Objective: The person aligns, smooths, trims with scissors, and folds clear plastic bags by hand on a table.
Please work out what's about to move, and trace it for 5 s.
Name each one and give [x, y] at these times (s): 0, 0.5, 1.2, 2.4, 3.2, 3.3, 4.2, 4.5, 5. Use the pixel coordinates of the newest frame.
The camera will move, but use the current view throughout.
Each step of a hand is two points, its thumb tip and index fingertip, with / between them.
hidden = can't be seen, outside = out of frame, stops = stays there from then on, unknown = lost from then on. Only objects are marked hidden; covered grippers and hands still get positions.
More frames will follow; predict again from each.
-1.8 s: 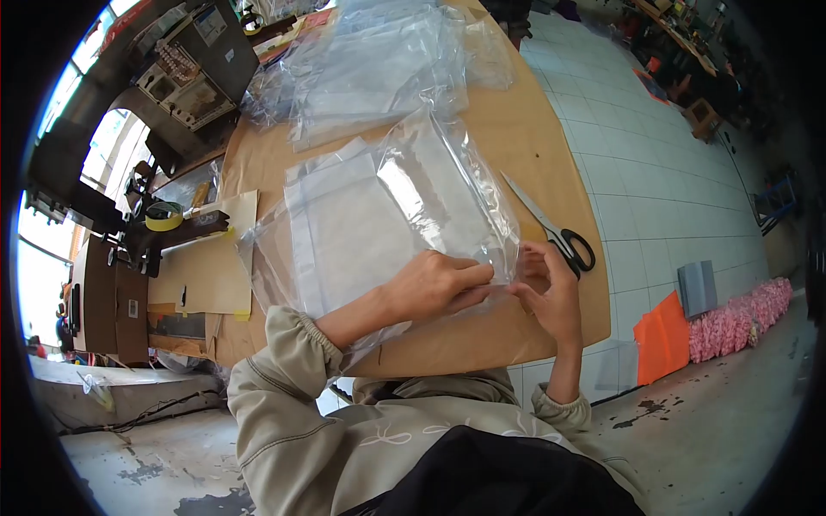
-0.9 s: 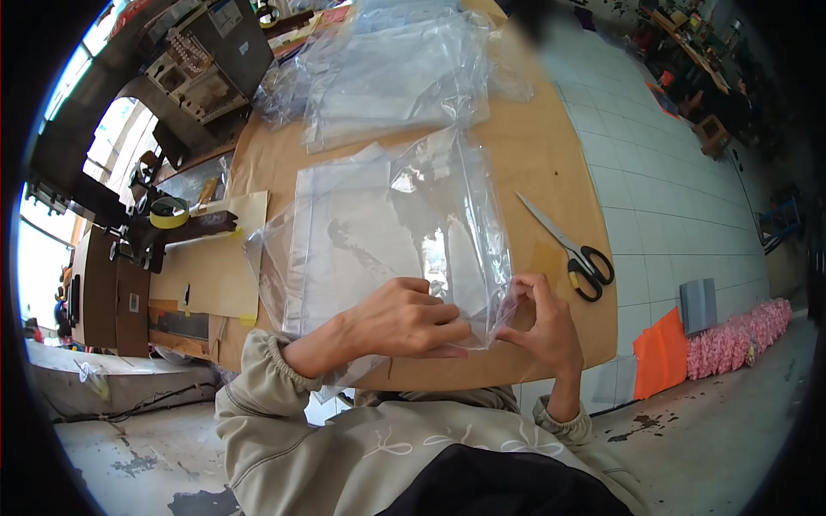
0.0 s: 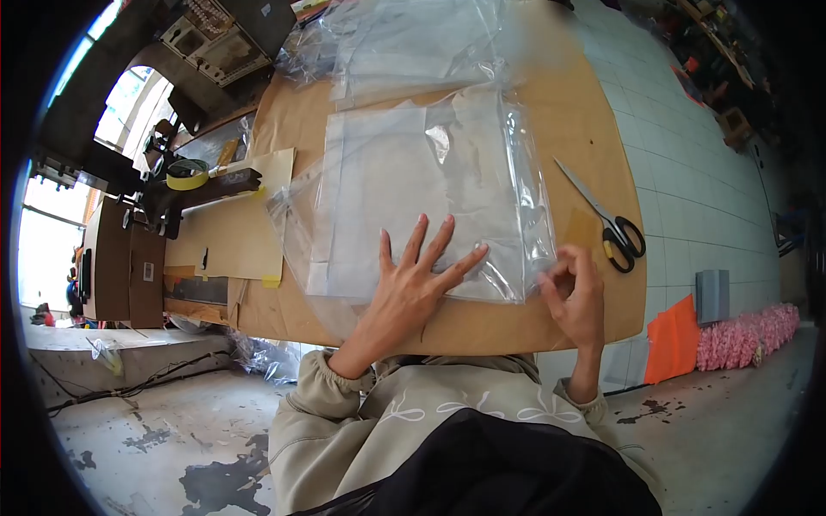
clear plastic bag: [432, 200] [437, 198] [437, 200] [435, 215] [447, 197] [444, 190] [443, 207] [416, 213] [417, 28]
left hand: [446, 282]/[481, 247] [479, 313]/[531, 256] [497, 307]/[535, 259] [451, 168]/[463, 125] [492, 127]/[487, 94] [490, 96]/[481, 86] [460, 96]/[450, 94] [381, 110]/[369, 91] [346, 48]/[338, 19]
right hand: [539, 276]/[555, 258] [539, 265]/[555, 235] [528, 272]/[543, 240] [505, 119]/[499, 112] [518, 117]/[519, 124] [513, 106]/[511, 113] [516, 156]/[525, 154] [489, 131]/[491, 119] outside

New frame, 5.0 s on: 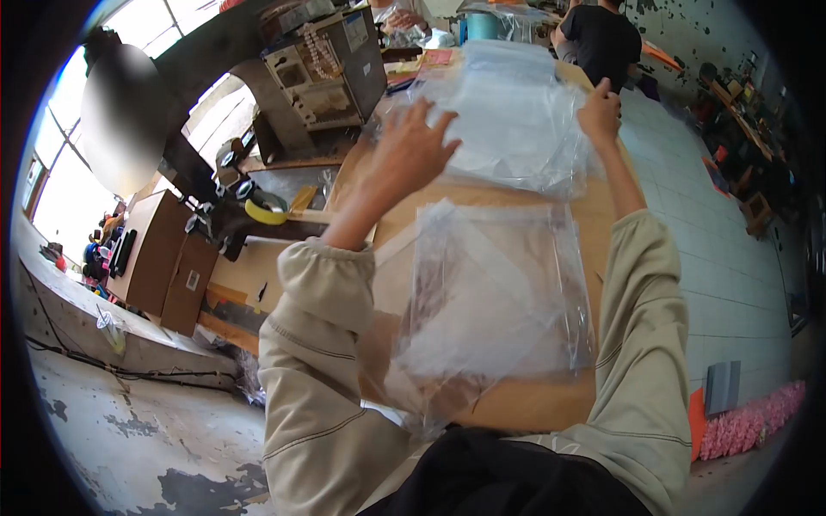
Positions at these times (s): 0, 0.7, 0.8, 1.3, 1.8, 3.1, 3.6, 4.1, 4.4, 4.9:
clear plastic bag: [503, 129] [506, 146] [505, 144] [515, 145] stops
clear plastic bag: [471, 316] [471, 316] [471, 316] [471, 316] [447, 304] [509, 332] [524, 329] [523, 332] [533, 314] [532, 339]
left hand: [459, 144]/[456, 114] [553, 207]/[561, 174] [553, 208]/[561, 174] [504, 233]/[509, 190] [408, 361]/[395, 318] [523, 448]/[543, 410] [478, 434]/[496, 422] [531, 441]/[529, 403] [513, 414]/[532, 395] [533, 434]/[550, 419]
right hand: [580, 104]/[595, 85] [541, 138]/[553, 120] [543, 136]/[556, 119] [570, 212]/[568, 186] [571, 308]/[566, 292] [624, 361]/[621, 349] [637, 343]/[641, 343] [568, 429]/[564, 426] [536, 406]/[523, 385] [467, 275]/[461, 251]

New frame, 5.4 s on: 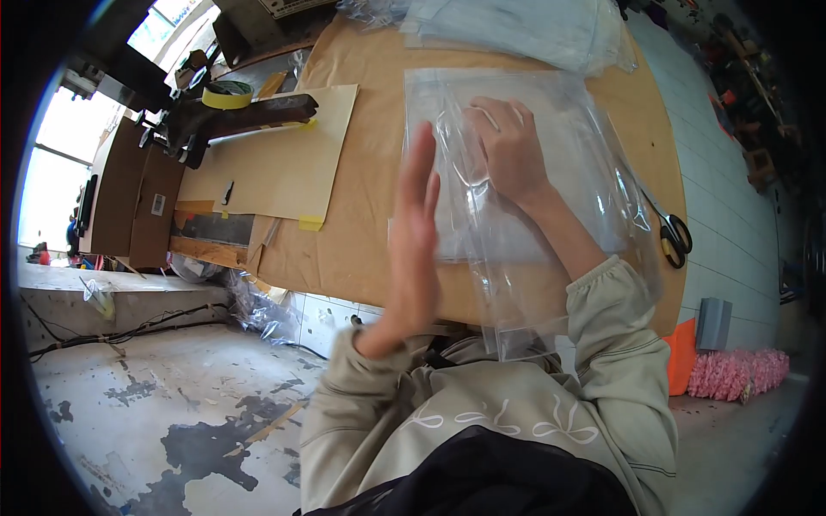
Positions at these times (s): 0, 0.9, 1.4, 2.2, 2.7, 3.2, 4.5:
clear plastic bag: [536, 219] [555, 207] [557, 202] [551, 190] [556, 198] [555, 203] [549, 205]
left hand: [452, 226]/[459, 150] [454, 147]/[458, 124] [452, 148]/[456, 119] [432, 140]/[442, 112] [448, 146]/[453, 122] [440, 144]/[464, 141] [450, 139]/[447, 114]
right hand: [470, 143]/[468, 109] [555, 143]/[565, 114] [563, 140]/[571, 106] [574, 124]/[586, 93] [547, 135]/[571, 93] [526, 144]/[526, 114] [482, 129]/[466, 98]

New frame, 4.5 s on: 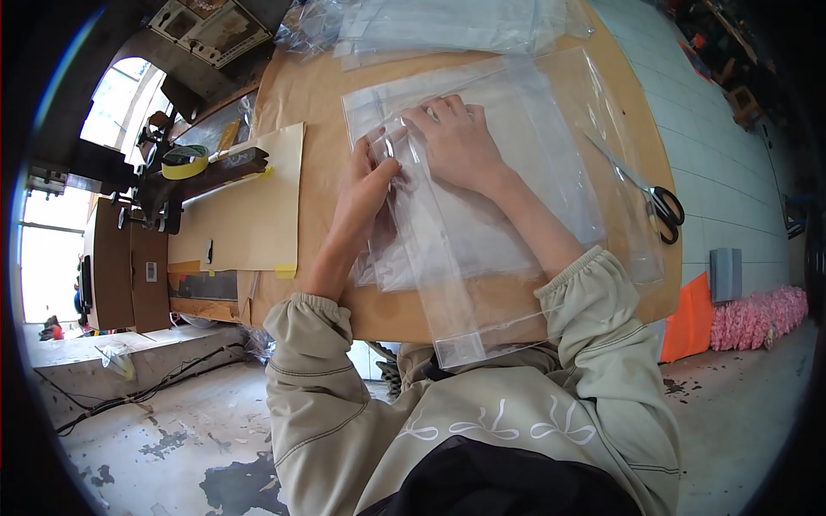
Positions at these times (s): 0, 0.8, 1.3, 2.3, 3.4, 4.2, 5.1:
clear plastic bag: [516, 206] [521, 208] [531, 206] [528, 195] [507, 178] [506, 182] [524, 202]
left hand: [397, 163]/[392, 134] [406, 162]/[377, 122] [429, 176]/[394, 130] unknown
right hand: [432, 141]/[408, 112] [432, 141]/[410, 114] [439, 170]/[421, 122] [538, 102]/[533, 70] [566, 72]/[555, 75] [603, 88]/[589, 71] [633, 301]/[627, 280]

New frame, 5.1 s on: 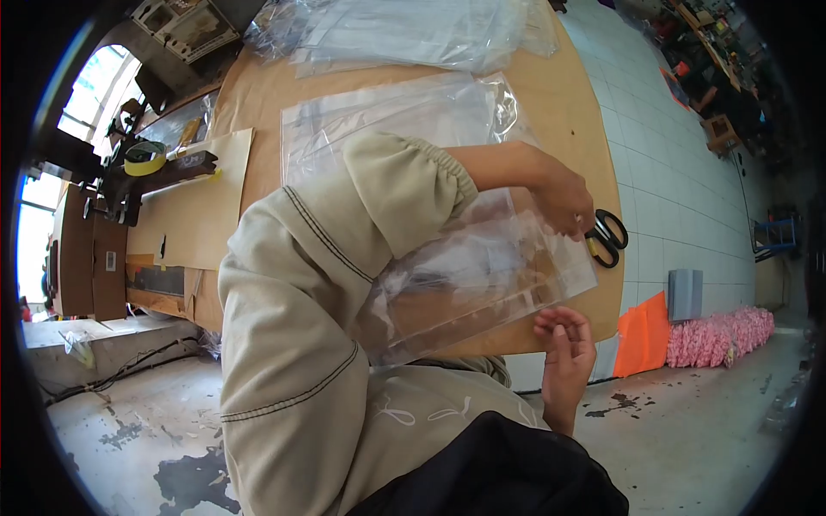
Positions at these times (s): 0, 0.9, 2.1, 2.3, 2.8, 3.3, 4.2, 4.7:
clear plastic bag: [452, 219] [445, 235] [427, 225] [427, 225] [433, 231] [436, 222] [431, 227] [421, 237]
left hand: [572, 243]/[567, 236] [569, 216]/[563, 216] [570, 215]/[567, 218] [569, 218]/[564, 219] [579, 228]/[571, 230] [567, 230]/[556, 230] [587, 224]/[592, 210] [448, 323]/[457, 249]
right hand: [558, 324]/[554, 303] [543, 272]/[540, 236] [374, 164]/[392, 102] [365, 168]/[384, 103] [401, 176]/[405, 126] [547, 374]/[528, 327] [456, 93]/[455, 92] [444, 150]/[448, 103]

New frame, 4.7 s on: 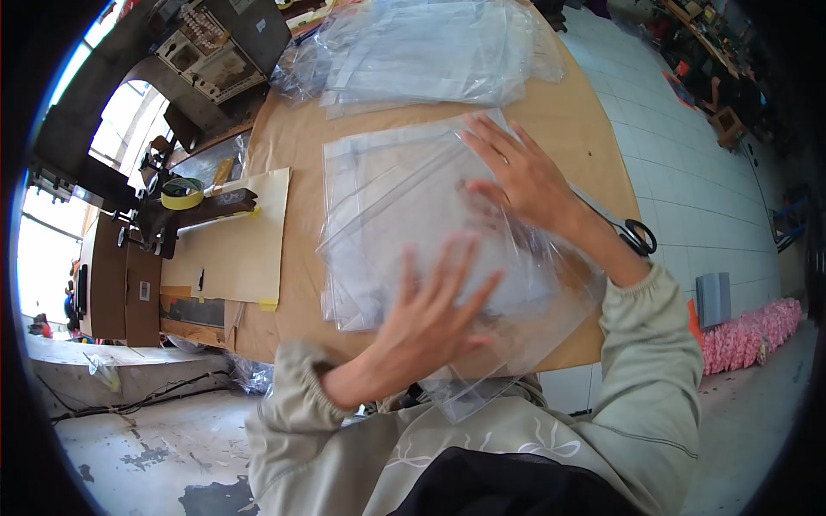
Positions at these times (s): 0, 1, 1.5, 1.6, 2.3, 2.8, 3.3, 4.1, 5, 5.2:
clear plastic bag: [462, 264] [449, 273] [435, 246] [437, 246] [440, 294] [428, 45] [420, 59] hidden hidden hidden
clear plastic bag: [432, 217] [432, 217] [432, 217] [432, 217] [432, 217] [432, 217] [432, 217] [481, 230] [458, 277] [465, 272]
left hand: [491, 343]/[496, 272] [377, 177]/[355, 123] [427, 215]/[422, 163] [426, 214]/[421, 162] [316, 138]/[325, 128] [335, 152]/[325, 140] [350, 160]/[330, 146] [270, 209]/[271, 177] [583, 332]/[567, 311] [604, 335]/[585, 319]
right hand: [476, 182]/[475, 138] [495, 190]/[487, 147] [450, 179]/[448, 136] [456, 174]/[458, 130] [479, 190]/[487, 179] [536, 8]/[529, 9] [504, 39]/[511, 24] [578, 167]/[572, 157] [475, 254]/[473, 217] [430, 206]/[437, 171]

